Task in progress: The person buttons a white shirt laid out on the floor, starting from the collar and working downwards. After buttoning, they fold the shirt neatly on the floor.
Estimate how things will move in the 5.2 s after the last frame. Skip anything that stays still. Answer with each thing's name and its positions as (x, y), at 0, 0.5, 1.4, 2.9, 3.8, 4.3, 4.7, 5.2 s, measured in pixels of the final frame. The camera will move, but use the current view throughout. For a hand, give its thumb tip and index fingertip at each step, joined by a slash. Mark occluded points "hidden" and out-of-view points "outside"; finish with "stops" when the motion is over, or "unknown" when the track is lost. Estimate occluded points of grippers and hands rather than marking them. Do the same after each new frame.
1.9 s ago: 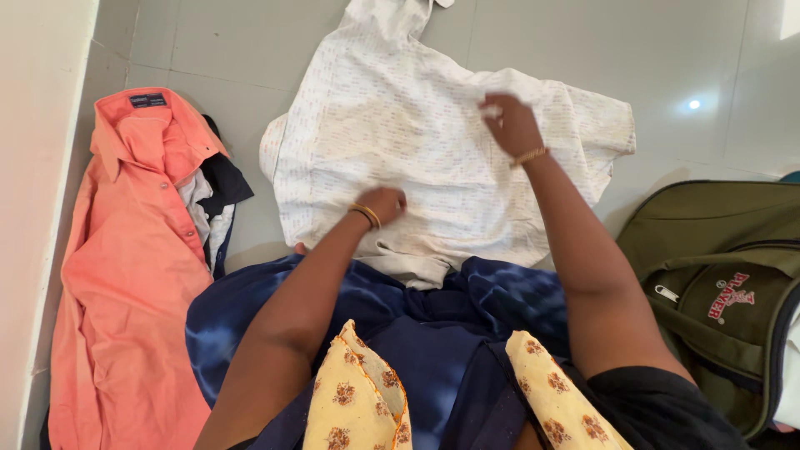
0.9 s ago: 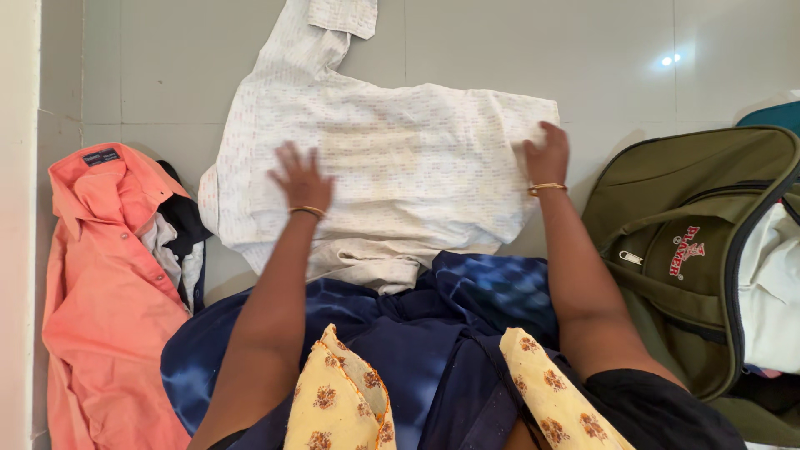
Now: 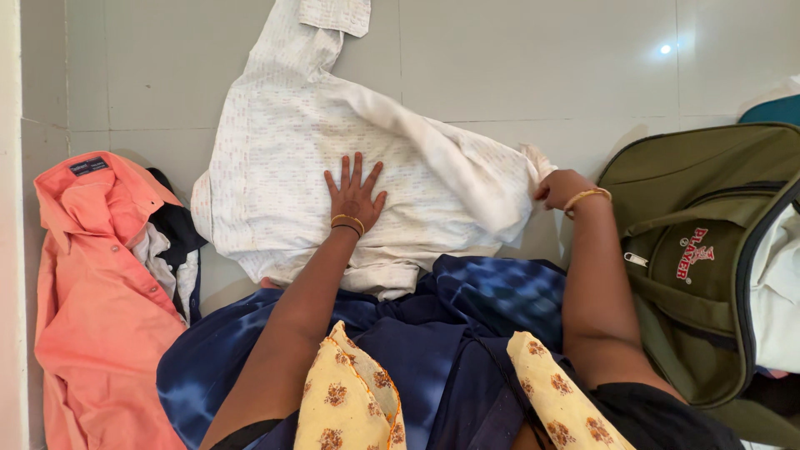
white patterned shirt: (365, 175) (367, 177) (376, 170) (386, 156) (380, 147) stops
left hand: (384, 193)/(379, 163) (385, 191)/(379, 161) (384, 189)/(377, 159) (383, 179)/(375, 150) (330, 90)/(311, 62) (295, 127)/(268, 103) (369, 152)/(352, 125) (373, 153)/(359, 125)
right hand: (543, 203)/(537, 197) (498, 215)/(516, 211) (577, 78)/(588, 74) (450, 140)/(458, 111) unknown

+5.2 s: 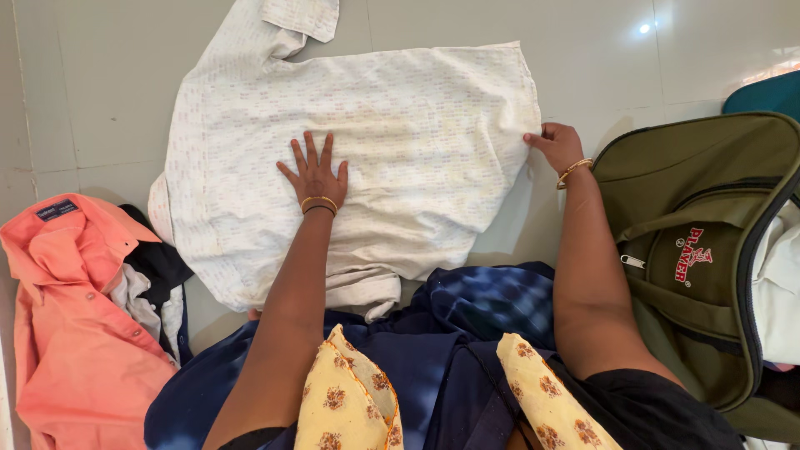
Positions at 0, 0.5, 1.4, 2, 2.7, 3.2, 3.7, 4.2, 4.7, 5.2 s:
white patterned shirt: (350, 160) (350, 158) (348, 153) (341, 150) (328, 135) (324, 141) (318, 131) (327, 128) (333, 130) (340, 137)
left hand: (344, 164)/(328, 136) (342, 161)/(326, 133) (341, 158)/(324, 129) (334, 144)/(316, 114) (355, 243)/(350, 232) (350, 249)/(345, 245) (337, 207)/(336, 205) (335, 200)/(333, 199) (339, 203)/(335, 204) (366, 249)/(356, 246)
right hand: (525, 138)/(534, 144) (554, 127)/(565, 129) (536, 118)/(543, 121) (540, 113)/(542, 106) (418, 200)/(415, 194) (389, 215)/(387, 208) (400, 193)/(390, 185) (482, 155)/(480, 148) (533, 161)/(525, 163) (507, 185)/(502, 183)

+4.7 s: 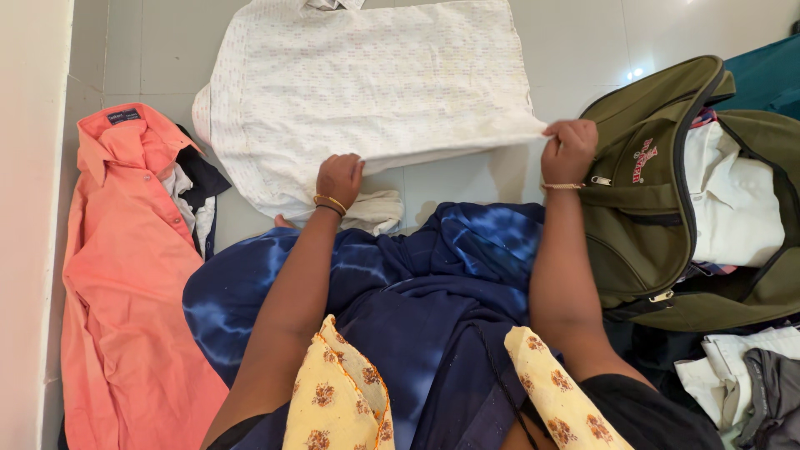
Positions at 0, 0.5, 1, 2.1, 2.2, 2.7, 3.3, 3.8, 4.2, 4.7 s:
white patterned shirt: (365, 90) (369, 108) (356, 118) stops
left hand: (362, 165)/(359, 166) (383, 218)/(374, 215) (399, 229)/(399, 218) (408, 195)/(411, 165) stops
right hand: (555, 137)/(547, 138) (527, 172)/(522, 170) (508, 147)/(534, 131) (517, 136)/(530, 142) (515, 133)/(529, 137) (537, 137)/(540, 136) (537, 141)/(539, 119) (524, 131)/(519, 125) (464, 140)/(467, 117) (550, 114)/(565, 97)

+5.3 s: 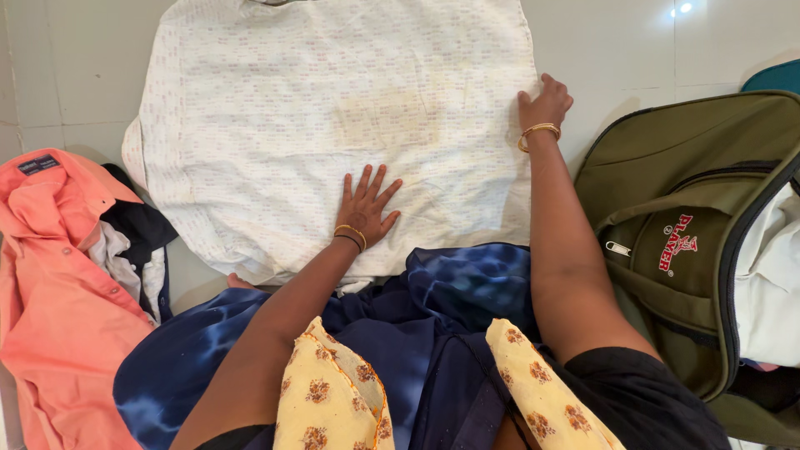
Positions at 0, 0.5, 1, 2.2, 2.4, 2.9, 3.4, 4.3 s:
white patterned shirt: (338, 129) (341, 129) (352, 137) (359, 141) stops
left hand: (398, 212)/(400, 179) (401, 214)/(401, 181) (421, 228)/(421, 192) (317, 165)/(294, 133) stops
right hand: (521, 98)/(544, 80) (377, 159)/(376, 121) (478, 108)/(494, 76) (318, 157)/(319, 118) (380, 128)/(389, 89) (510, 94)/(534, 68) (320, 150)/(311, 115) (507, 28)/outside

